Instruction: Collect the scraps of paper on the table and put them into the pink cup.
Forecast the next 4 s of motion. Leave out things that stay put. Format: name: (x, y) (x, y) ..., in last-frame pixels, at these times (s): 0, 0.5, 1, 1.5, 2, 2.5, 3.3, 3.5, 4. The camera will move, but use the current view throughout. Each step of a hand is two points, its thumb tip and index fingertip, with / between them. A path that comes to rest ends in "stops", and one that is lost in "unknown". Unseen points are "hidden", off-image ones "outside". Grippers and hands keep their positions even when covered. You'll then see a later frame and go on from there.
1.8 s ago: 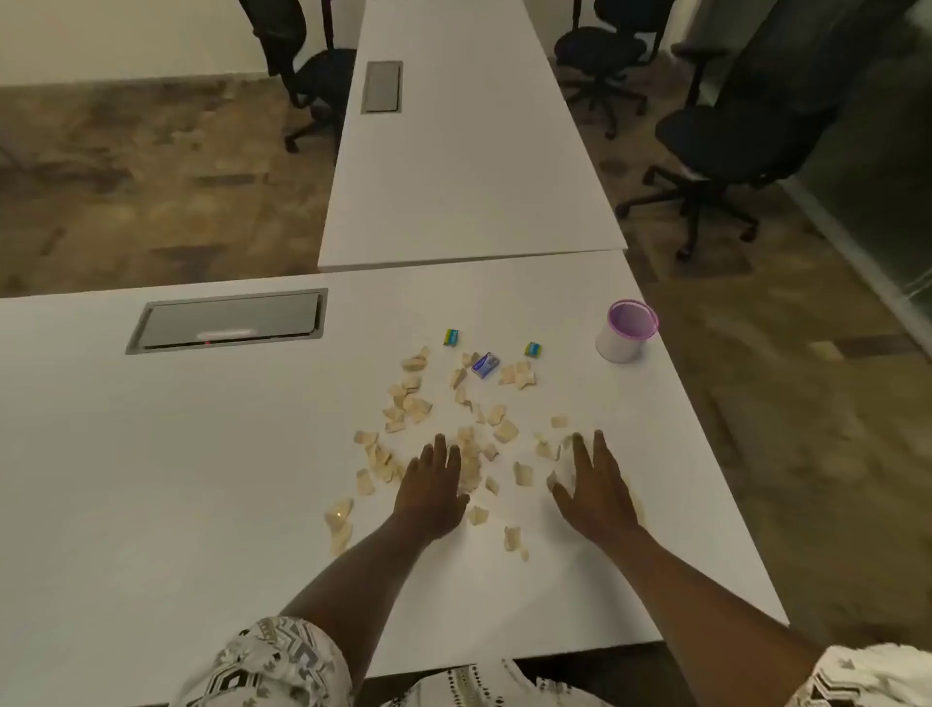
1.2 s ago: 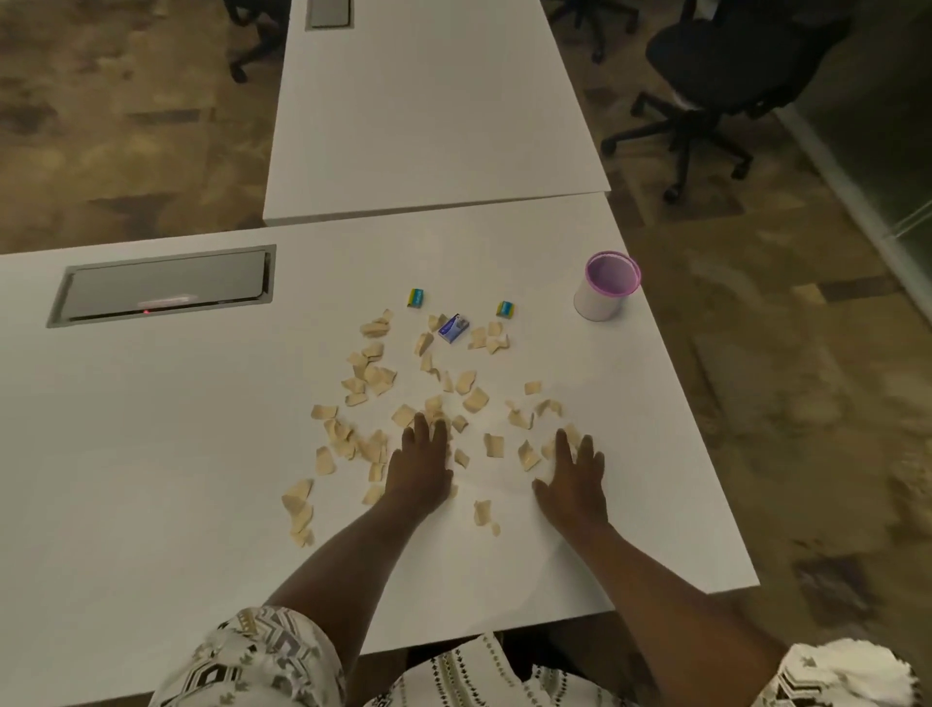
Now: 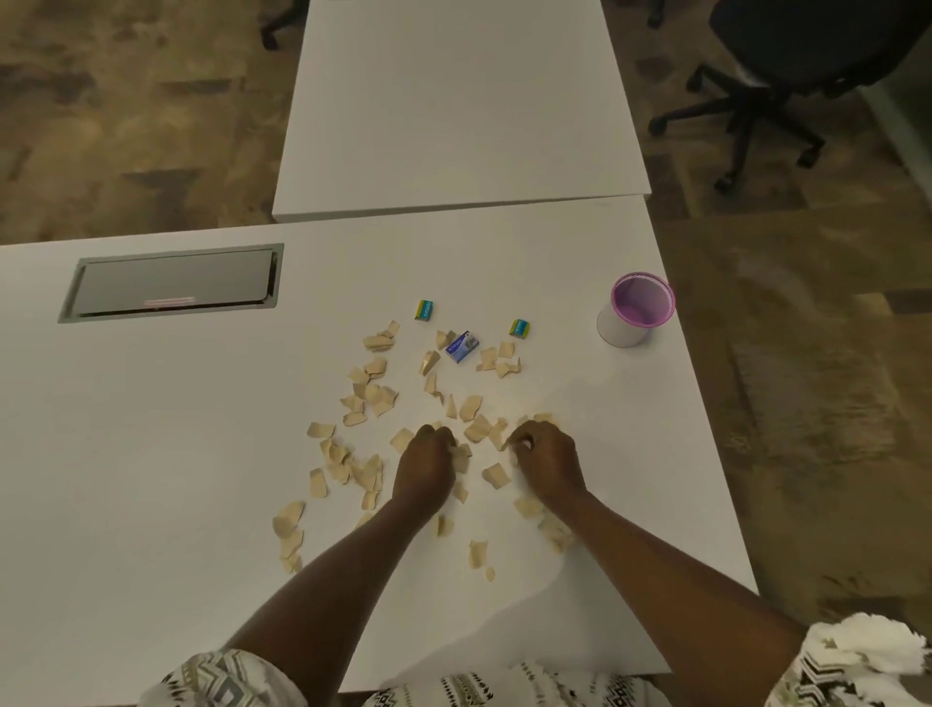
bunch of beige paper scraps: (488, 434) (543, 357) (642, 279) (651, 298) (458, 446) (458, 446) (458, 446) (451, 454) (425, 484)
left hand: (439, 451)/(454, 447) (519, 348)/(523, 347) (626, 266)/(636, 258) (662, 295)/(653, 288) (623, 315)/(645, 296) (534, 477)/(539, 457) (424, 515)/(425, 482) (405, 497)/(375, 443) (382, 519)/(401, 470)
right hand: (526, 445)/(513, 447) (574, 350)/(568, 348) (661, 288)/(656, 294) (672, 293)/(663, 300) (676, 339)/(667, 336) (591, 491)/(603, 478) (511, 447)/(526, 408) (480, 466)/(497, 408) (455, 487)/(443, 460)

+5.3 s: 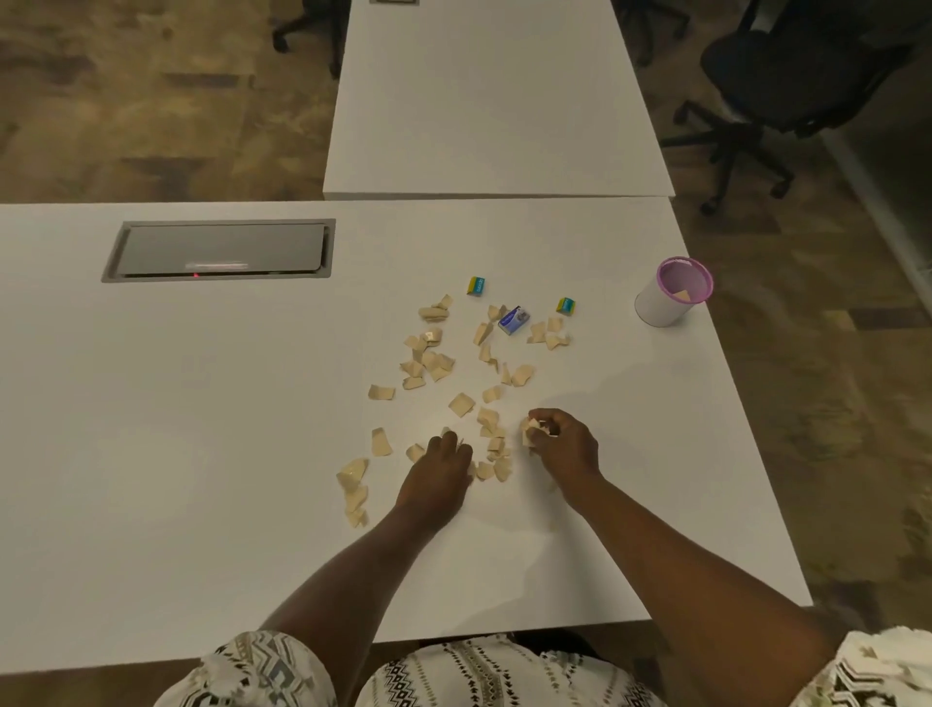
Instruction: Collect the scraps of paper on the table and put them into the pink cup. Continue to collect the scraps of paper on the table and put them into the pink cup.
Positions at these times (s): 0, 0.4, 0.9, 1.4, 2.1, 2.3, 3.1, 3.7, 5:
bunch of beige paper scraps: (498, 437) (556, 411) (645, 323) (698, 269) (700, 277) (701, 279) (701, 279) (423, 467) (461, 449)
left hand: (462, 472)/(459, 457) (464, 450)/(469, 446) (606, 314)/(605, 320) (690, 265)/(685, 261) (690, 271)/(693, 271) (671, 289)/(676, 284) (451, 484)/(411, 440) (443, 517)/(391, 470) (429, 478)/(442, 454)
right hand: (533, 430)/(530, 415) (561, 409)/(560, 394) (644, 317)/(645, 308) (698, 272)/(697, 267) (707, 272)/(697, 269) (697, 301)/(686, 297) (576, 481)/(590, 471) (550, 486)/(567, 479) (471, 451)/(470, 447)

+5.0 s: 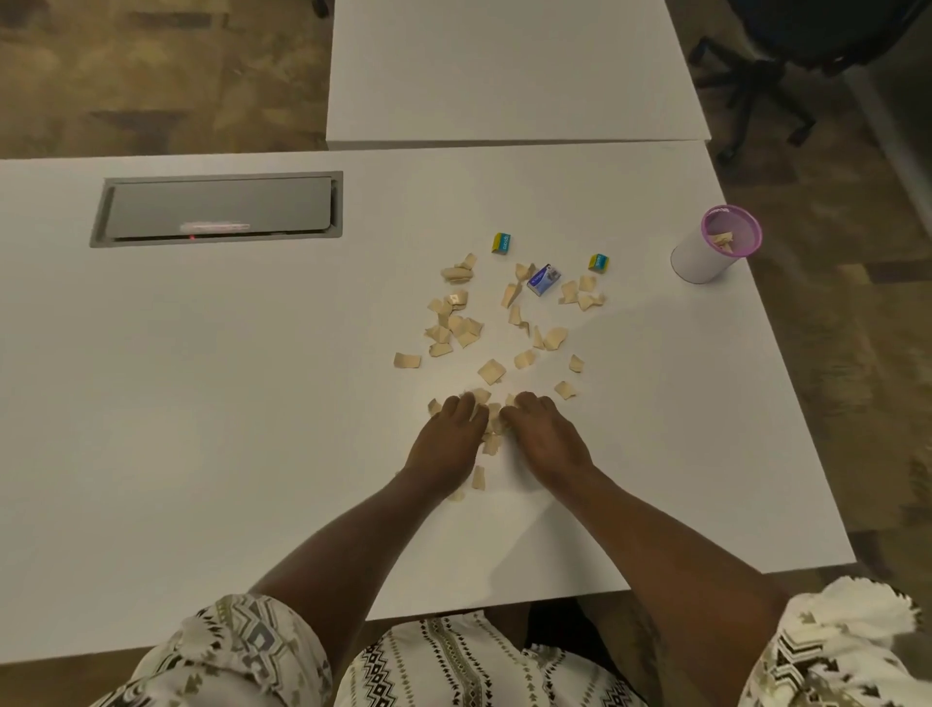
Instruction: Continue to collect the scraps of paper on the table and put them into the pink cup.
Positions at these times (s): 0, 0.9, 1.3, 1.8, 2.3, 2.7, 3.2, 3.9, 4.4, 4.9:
bunch of beige paper scraps: (494, 417) (546, 371) (609, 326) (737, 232) (741, 224) (736, 233) (736, 233) (736, 233) (485, 424) (503, 401)
left hand: (464, 448)/(476, 422) (490, 368)/(503, 361) (554, 321)/(564, 322) (712, 218)/(714, 229) (731, 220)/(731, 215) (729, 218)/(729, 212) (685, 265)/(679, 272) (479, 465)/(413, 431) (491, 460)/(424, 430) (512, 427)/(476, 369)
right hand: (508, 419)/(505, 414) (568, 364)/(564, 362) (633, 316)/(630, 316) (762, 230)/(756, 230) (769, 215)/(753, 207) (776, 213)/(761, 203) (715, 263)/(705, 265) (580, 420)/(573, 411) (527, 451)/(519, 456) (547, 386)/(558, 336)

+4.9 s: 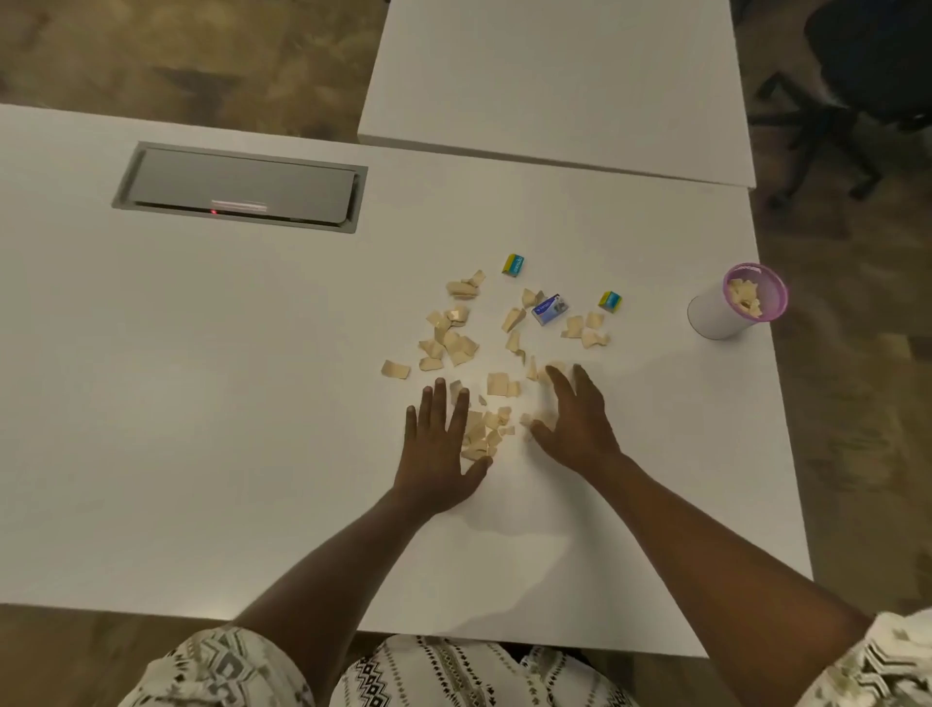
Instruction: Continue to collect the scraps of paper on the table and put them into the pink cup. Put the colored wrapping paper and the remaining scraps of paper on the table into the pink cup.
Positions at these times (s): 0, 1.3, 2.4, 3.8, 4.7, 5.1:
bunch of beige paper scraps: (488, 426) (521, 409) (765, 284) (527, 328) (591, 320) (595, 312)
left hand: (488, 457)/(461, 391) (486, 410)/(496, 409) (743, 275)/(755, 272) (674, 377)/(695, 363) (547, 329)/(550, 324) (550, 310)/(558, 314)
right hand: (531, 421)/(552, 371) (541, 407)/(545, 413) (780, 276)/(778, 282) (727, 311)/(728, 308) (597, 350)/(584, 310) (594, 341)/(575, 325)

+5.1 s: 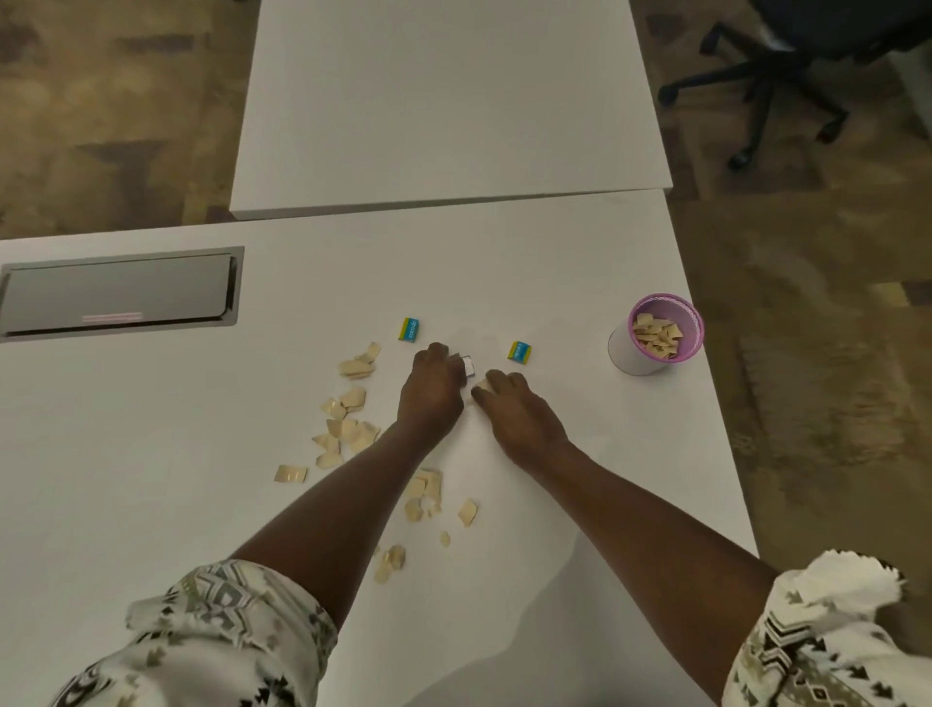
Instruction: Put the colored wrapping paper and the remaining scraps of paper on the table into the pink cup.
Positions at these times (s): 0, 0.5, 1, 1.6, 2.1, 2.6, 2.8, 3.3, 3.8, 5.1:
blue and white wrapper: (465, 367) (499, 356) (540, 342) (666, 308) (668, 322) (669, 335) (670, 340) (670, 340) (670, 340) hidden
small teal and yellow wrapper: (409, 329) (409, 329) (409, 329) (409, 329) (409, 329) (409, 329) (409, 329) (420, 337) (430, 345) (647, 320)
small teal and yellow wrapper: (520, 351) (520, 351) (520, 351) (520, 351) (520, 351) (520, 351) (520, 351) (518, 345) (523, 371) (675, 338)
bunch of beige paper scraps: (481, 388) (499, 409) (648, 365) (785, 329) (405, 454) stops
left hand: (450, 377)/(461, 378) (455, 384)/(467, 389) (545, 347)/(532, 321) (666, 321)/(660, 292) (605, 327)/(610, 313) (493, 421)/(493, 405) (454, 412)/(450, 396) (412, 349)/(413, 315) (433, 358)/(435, 336) (624, 356)/(622, 312)
right hand: (501, 406)/(481, 388) (513, 404)/(511, 411) (617, 360)/(621, 353) (694, 327)/(692, 323) (672, 337)/(660, 321) (609, 336)/(618, 322) (528, 388)/(530, 359) (524, 372)/(511, 361) (530, 379)/(523, 361) (672, 349)/(679, 325)

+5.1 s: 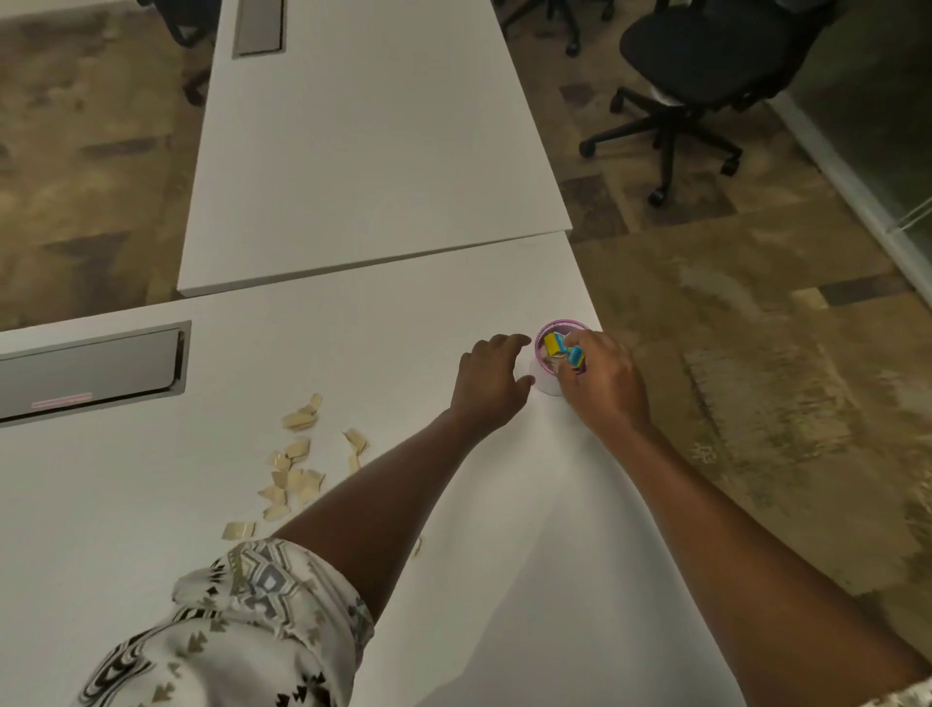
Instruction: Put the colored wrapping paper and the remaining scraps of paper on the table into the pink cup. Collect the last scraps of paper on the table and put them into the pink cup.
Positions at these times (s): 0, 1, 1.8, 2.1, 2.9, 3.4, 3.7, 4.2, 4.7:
bunch of beige paper scraps: (294, 474) (294, 474) (142, 522) (187, 496) (160, 573) (177, 605) (272, 556) (502, 386) (582, 341)
left hand: (530, 377)/(524, 338) (320, 648)/(241, 591) (299, 503)/(265, 450) (302, 430)/(293, 390) (294, 551)/(311, 504) (293, 533)/(305, 534) (318, 504)/(337, 499) (467, 380)/(484, 374) (561, 330)/(567, 328)
right hand: (567, 365)/(571, 344) (375, 562)/(396, 529) (332, 489)/(339, 437) (337, 451)/(340, 403) (342, 540)/(330, 508) (374, 527)/(359, 520) (400, 494)/(402, 472) (529, 370)/(539, 361) (585, 334)/(591, 325)

